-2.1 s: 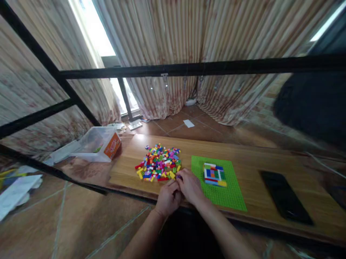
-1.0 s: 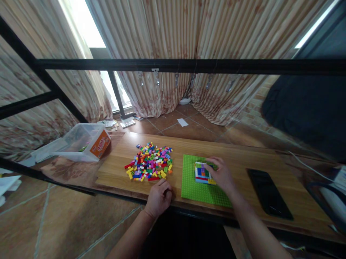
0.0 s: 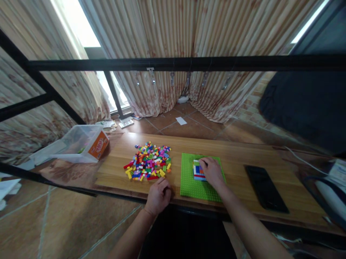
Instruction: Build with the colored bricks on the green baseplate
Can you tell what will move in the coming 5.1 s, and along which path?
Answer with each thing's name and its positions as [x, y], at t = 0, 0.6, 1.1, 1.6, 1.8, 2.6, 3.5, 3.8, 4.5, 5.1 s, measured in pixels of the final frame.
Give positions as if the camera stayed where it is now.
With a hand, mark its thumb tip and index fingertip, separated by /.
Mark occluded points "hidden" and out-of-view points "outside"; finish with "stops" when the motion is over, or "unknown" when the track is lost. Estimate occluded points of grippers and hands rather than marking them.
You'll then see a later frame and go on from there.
right hand: [200, 160]/[198, 162] [211, 167]/[207, 166] [172, 165]/[167, 165] [162, 165]/[161, 166] [155, 170]/[153, 172] [199, 166]/[197, 167] [201, 166]/[203, 167] [201, 167]/[204, 168] [199, 166]/[203, 168] [189, 168]/[187, 169]

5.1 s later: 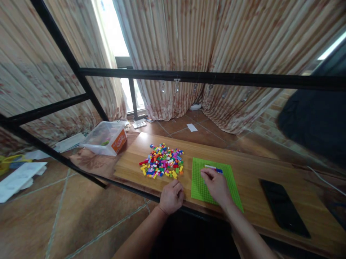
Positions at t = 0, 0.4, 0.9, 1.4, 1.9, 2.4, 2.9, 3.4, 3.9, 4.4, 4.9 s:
green brick: hidden hidden [179, 168] [221, 169] [219, 170] [218, 169] hidden hidden hidden hidden hidden
yellow brick: hidden hidden [181, 169] [181, 169] [181, 169] [181, 169] [181, 169] [181, 169] [180, 171] [179, 170] [218, 174]
right hand: [202, 173]/[199, 173] [180, 173]/[175, 169] [180, 171]/[176, 165] [223, 170]/[219, 165] [220, 171]/[216, 167] [217, 166]/[213, 169] [217, 167]/[212, 169] [222, 168]/[217, 166] [185, 172]/[179, 170] [183, 171]/[179, 171] [219, 176]/[216, 173]

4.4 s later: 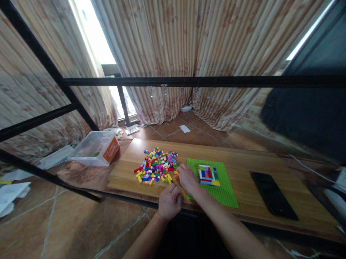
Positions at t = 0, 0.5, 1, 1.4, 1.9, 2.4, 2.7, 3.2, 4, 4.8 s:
yellow brick: [176, 173] [213, 172] [216, 168] [213, 169] [215, 167] [214, 168] stops
right hand: [179, 173]/[176, 174] [214, 175]/[211, 171] [218, 171]/[215, 167] [215, 172]/[213, 168] [216, 167]/[213, 166] [214, 167]/[211, 167] [214, 168]/[211, 167] [205, 178]/[203, 176] [173, 171]/[170, 170] [178, 169]/[175, 168]

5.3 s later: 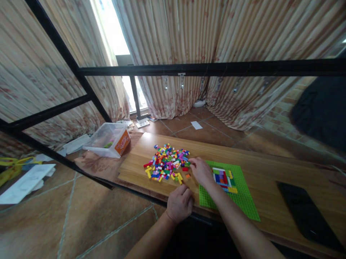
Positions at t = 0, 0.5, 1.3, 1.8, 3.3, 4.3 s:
light blue brick: hidden hidden [187, 156] [220, 175] [234, 180] [233, 176]
right hand: [192, 165]/[188, 162] [182, 162]/[180, 161] [189, 157]/[187, 154] [223, 175]/[216, 172] [236, 178]/[232, 178] [233, 175]/[230, 177]

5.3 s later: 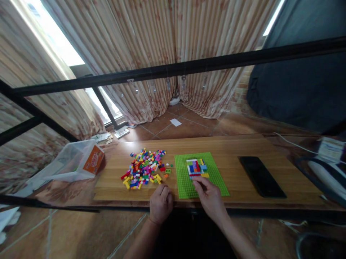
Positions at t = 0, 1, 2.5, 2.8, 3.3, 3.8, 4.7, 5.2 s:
small orange brick: [166, 176] [167, 180] [203, 162] [204, 162] stops
right hand: [195, 182]/[191, 181] [166, 178]/[164, 180] [205, 161]/[202, 163] [204, 160]/[203, 162] [202, 163]/[203, 163] [203, 160]/[205, 163] [167, 174]/[163, 175] [157, 184]/[154, 183]

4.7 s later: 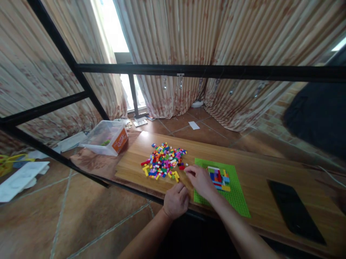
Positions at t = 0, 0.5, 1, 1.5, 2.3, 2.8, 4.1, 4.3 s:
small yellow brick: [170, 176] [169, 175] [174, 171] [234, 167] [226, 168] [224, 169] hidden hidden
left hand: [186, 194]/[187, 198] [186, 196]/[188, 197] [184, 195]/[189, 194] [184, 193]/[186, 196] [185, 193]/[187, 196] [185, 193]/[187, 196] [178, 179]/[179, 172] [178, 177]/[179, 173]
right hand: [187, 172]/[183, 173] [175, 179]/[171, 177] [175, 173]/[173, 174] [233, 167]/[231, 167] [224, 167]/[223, 174] [223, 169]/[220, 171] [233, 188]/[227, 185] [233, 187]/[227, 184]

